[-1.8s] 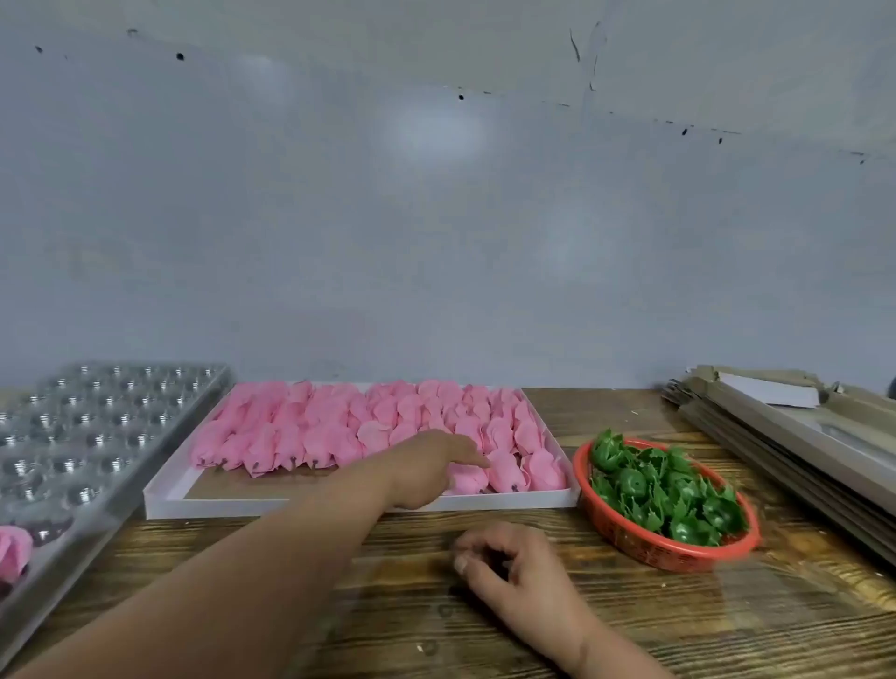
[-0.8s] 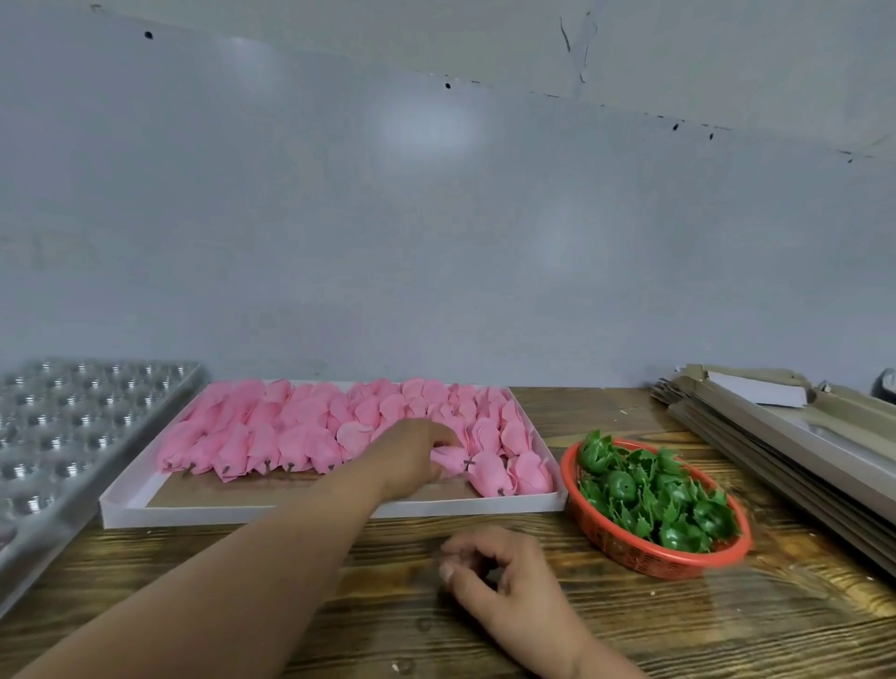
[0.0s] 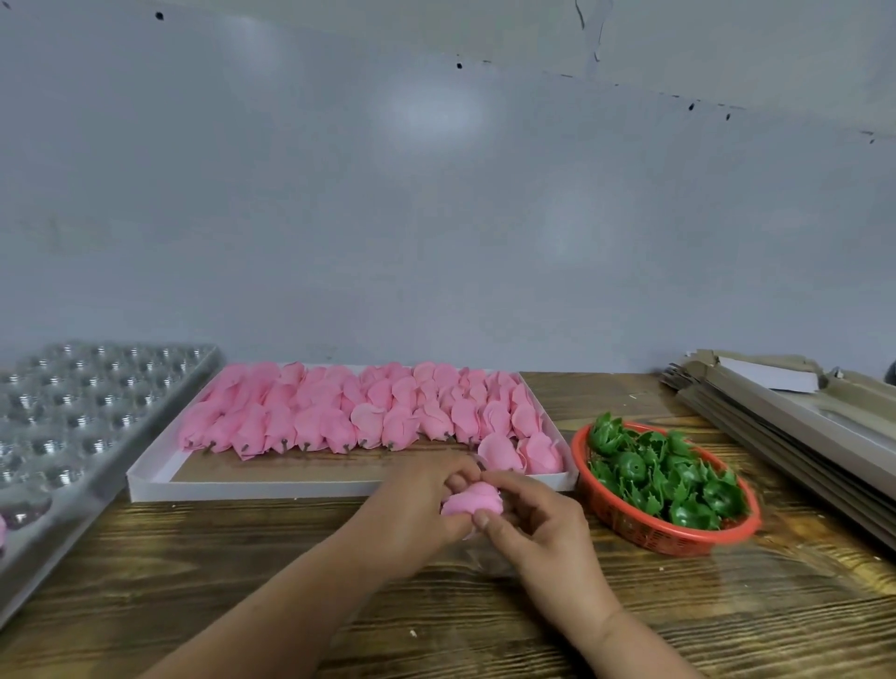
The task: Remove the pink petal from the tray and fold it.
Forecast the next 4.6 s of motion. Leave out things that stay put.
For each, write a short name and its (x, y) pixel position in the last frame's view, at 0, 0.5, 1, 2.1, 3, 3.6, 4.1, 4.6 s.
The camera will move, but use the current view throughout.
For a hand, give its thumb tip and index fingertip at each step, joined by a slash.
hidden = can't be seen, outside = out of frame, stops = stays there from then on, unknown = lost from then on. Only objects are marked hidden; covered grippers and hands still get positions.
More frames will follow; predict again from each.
pink petal rosebud: (473, 501) (488, 467) (459, 491) (428, 471) (413, 483) (418, 476) (416, 476) (422, 492)
left hand: (479, 518)/(492, 488) (554, 511)/(563, 528) (516, 504)/(545, 484) (460, 457)/(475, 448) (452, 465)/(479, 473) (463, 455)/(484, 481) (466, 460)/(483, 487) (455, 472)/(460, 492)
right hand: (473, 521)/(469, 482) (490, 487)/(506, 457) (458, 510)/(476, 473) (426, 500)/(434, 472) (411, 524)/(418, 507) (416, 513)/(430, 532) (417, 511)/(422, 531) (633, 445)/(633, 451)

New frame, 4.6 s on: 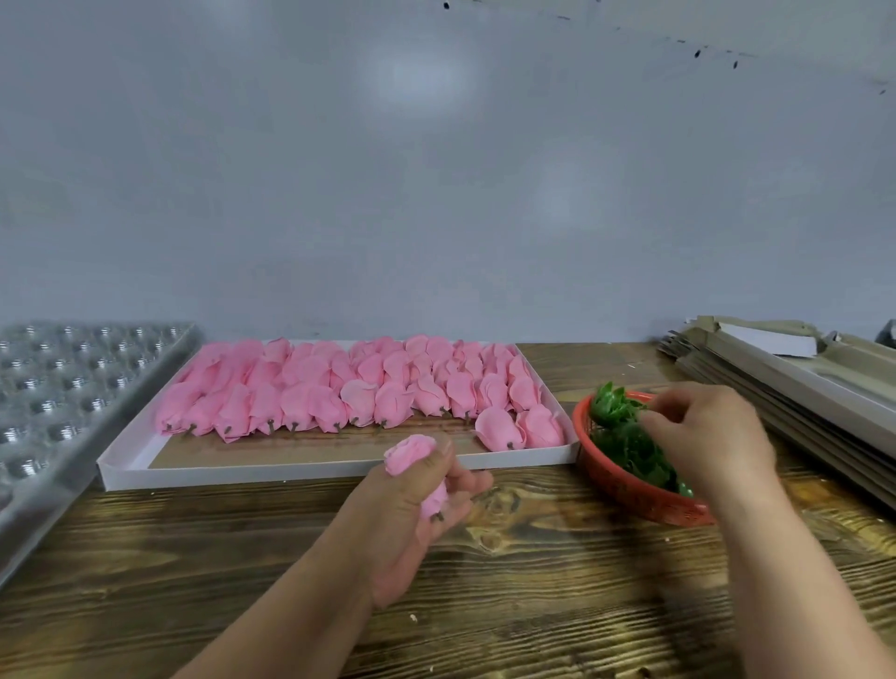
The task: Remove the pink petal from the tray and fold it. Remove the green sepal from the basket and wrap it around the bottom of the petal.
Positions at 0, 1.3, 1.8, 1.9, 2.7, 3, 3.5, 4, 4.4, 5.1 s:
pink petal rosebud: (419, 472) (410, 478) (412, 463) (399, 454) (397, 459) (398, 456) (405, 454) (408, 453) (403, 460) (432, 450)
green plastic sepal: hidden hidden (497, 451) (461, 472) (433, 486) (437, 479) (444, 467) (448, 469) (444, 483) (456, 484)
left hand: (453, 449)/(459, 471) (436, 430)/(444, 474) (426, 415)/(448, 463) (408, 404)/(443, 445) (399, 411)/(438, 456) (407, 410)/(445, 447) (414, 397)/(456, 435) (438, 416)/(471, 441) (411, 415)/(450, 426) (444, 416)/(477, 432)
right hand: (638, 415)/(638, 421) (644, 400)/(641, 410) (518, 425)/(524, 440) (486, 446)/(495, 463) (427, 500)/(425, 481) (432, 494)/(434, 472) (434, 493)/(431, 449) (439, 492)/(442, 457) (416, 505)/(411, 460) (434, 478)/(426, 437)

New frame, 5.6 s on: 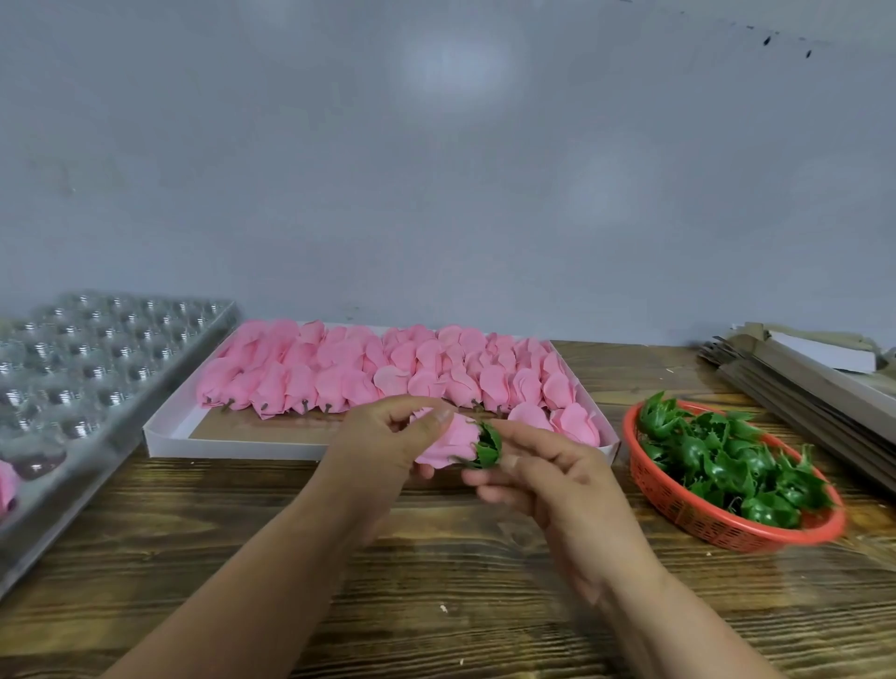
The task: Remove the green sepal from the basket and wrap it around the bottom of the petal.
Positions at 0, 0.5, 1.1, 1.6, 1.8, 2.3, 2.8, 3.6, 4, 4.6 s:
pink petal rosebud: (447, 438) (453, 442) (468, 448) (468, 443) (470, 450) (465, 449) (452, 454) (472, 441) (459, 441) (446, 441)
green plastic sepal: (486, 447) (495, 443) (506, 442) (500, 444) (501, 447) (495, 446) (481, 457) (506, 453) (493, 462) (476, 475)
left hand: (451, 409)/(467, 407) (457, 413)/(477, 413) (479, 432)/(486, 415) (478, 426)/(483, 412) (481, 433)/(492, 422) (480, 427)/(498, 423) (471, 421)/(490, 435) (492, 412)/(502, 402) (532, 463)/(539, 440) (488, 428)/(519, 441)
right hand: (495, 456)/(482, 422) (484, 465)/(483, 432) (492, 466)/(494, 429) (486, 465)/(489, 425) (487, 464)/(488, 425) (494, 467)/(487, 438) (474, 483)/(473, 435) (477, 462)/(480, 439) (478, 474)/(456, 470) (447, 499)/(453, 474)

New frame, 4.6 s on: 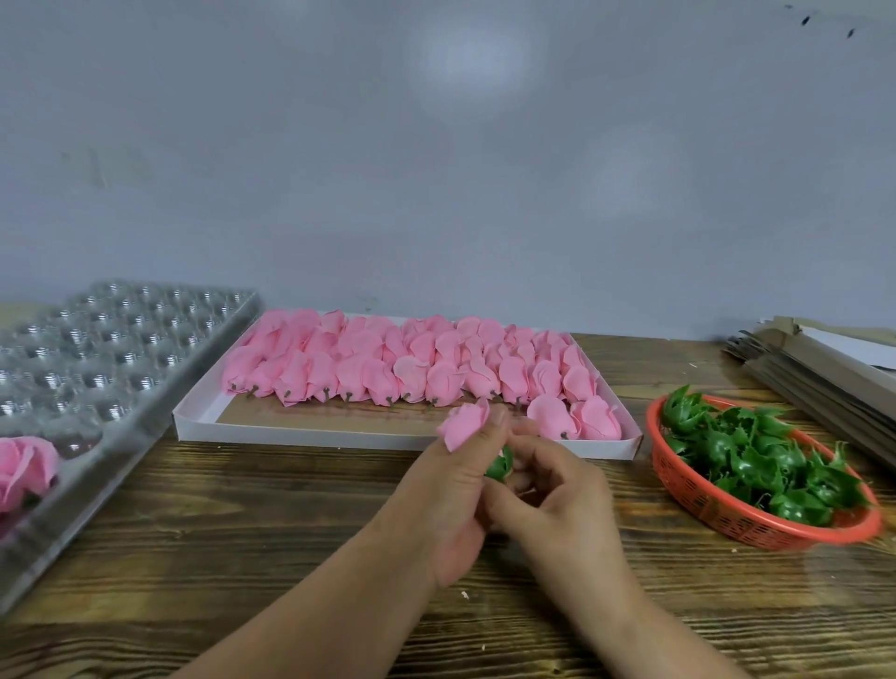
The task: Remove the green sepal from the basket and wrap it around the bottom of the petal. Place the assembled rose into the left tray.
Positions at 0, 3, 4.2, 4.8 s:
right hand: (469, 487)/(475, 462) (438, 527)/(429, 496) stops

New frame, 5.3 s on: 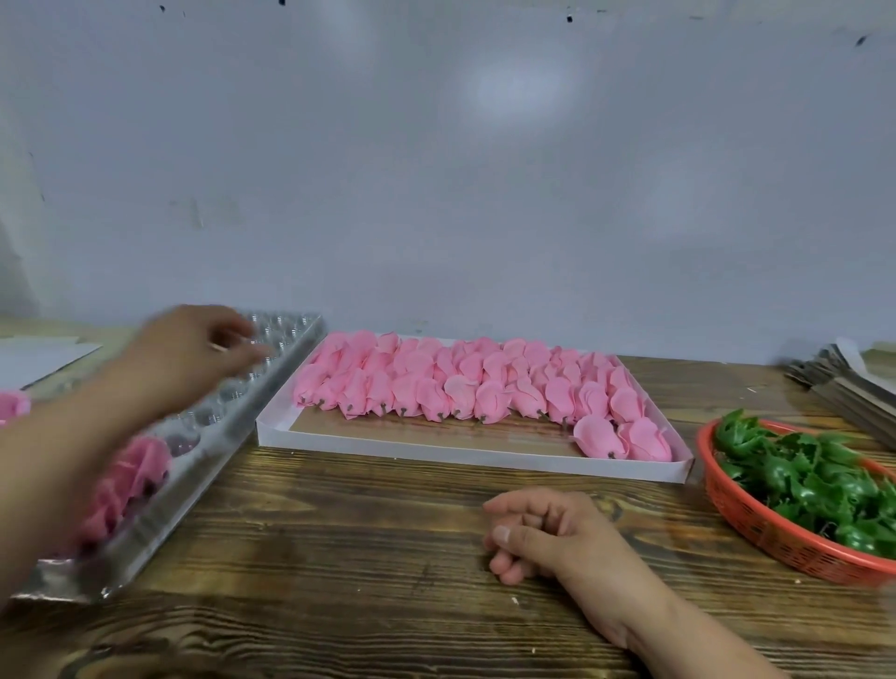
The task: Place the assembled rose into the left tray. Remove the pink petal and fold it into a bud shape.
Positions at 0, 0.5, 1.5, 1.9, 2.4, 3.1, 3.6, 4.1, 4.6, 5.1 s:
pink petal rosebud: (599, 438) (599, 438) (588, 434) (578, 419) (538, 460) (515, 453) (518, 464) (537, 418) (481, 442) (466, 439)
left hand: (268, 359)/(259, 349) (544, 521)/(543, 539) (564, 507)/(567, 525) (558, 505)/(564, 521) (530, 438)/(516, 399) (501, 442)/(506, 442) (508, 452)/(509, 453) (524, 425)/(505, 425) (552, 439)/(554, 443) (499, 410)/(522, 417)
right hand: (491, 540)/(481, 518) (596, 447)/(593, 443) (588, 434)/(603, 425) (582, 410)/(593, 414) (544, 466)/(542, 455) (539, 464)/(538, 443) (536, 477)/(525, 444) (546, 434)/(551, 410) (499, 454)/(487, 457) (472, 484)/(474, 450)

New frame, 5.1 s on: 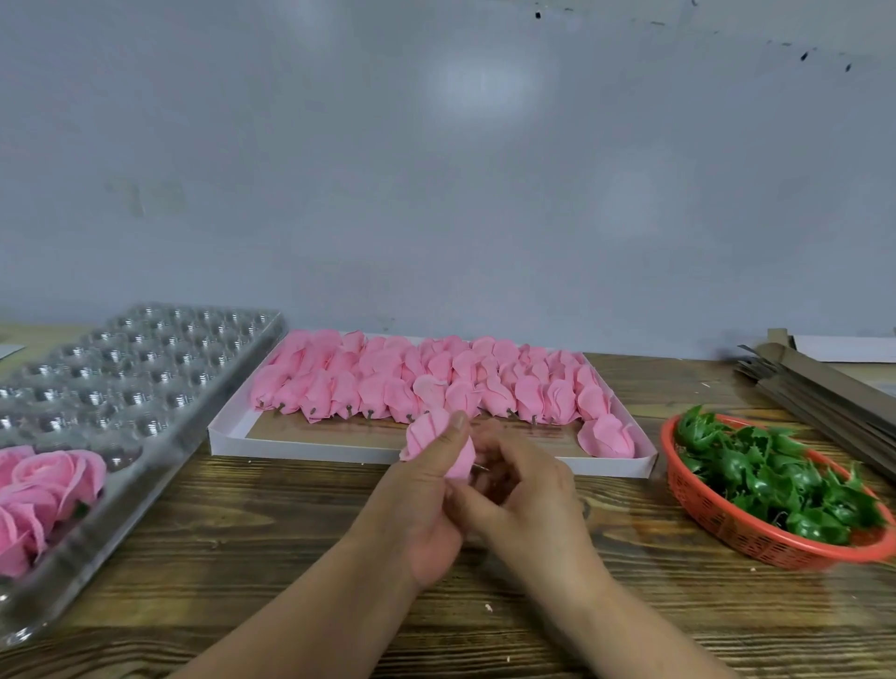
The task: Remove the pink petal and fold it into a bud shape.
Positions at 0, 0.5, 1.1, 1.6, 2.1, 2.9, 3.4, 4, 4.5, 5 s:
left hand: (471, 413)/(494, 418) (482, 418)/(509, 433) (491, 427)/(516, 436) (472, 415)/(512, 433) (495, 417)/(521, 437) (493, 434)/(528, 451) (484, 425)/(519, 443) (493, 443)/(510, 461) (465, 430)/(468, 452) (464, 410)/(501, 415)
right hand: (445, 490)/(446, 455) (451, 477)/(462, 488) (443, 478)/(446, 484) (433, 495)/(442, 460) (449, 478)/(455, 491) (452, 484)/(452, 510) (444, 489)/(443, 493) (448, 490)/(446, 507) (441, 482)/(453, 474) (445, 483)/(461, 435)

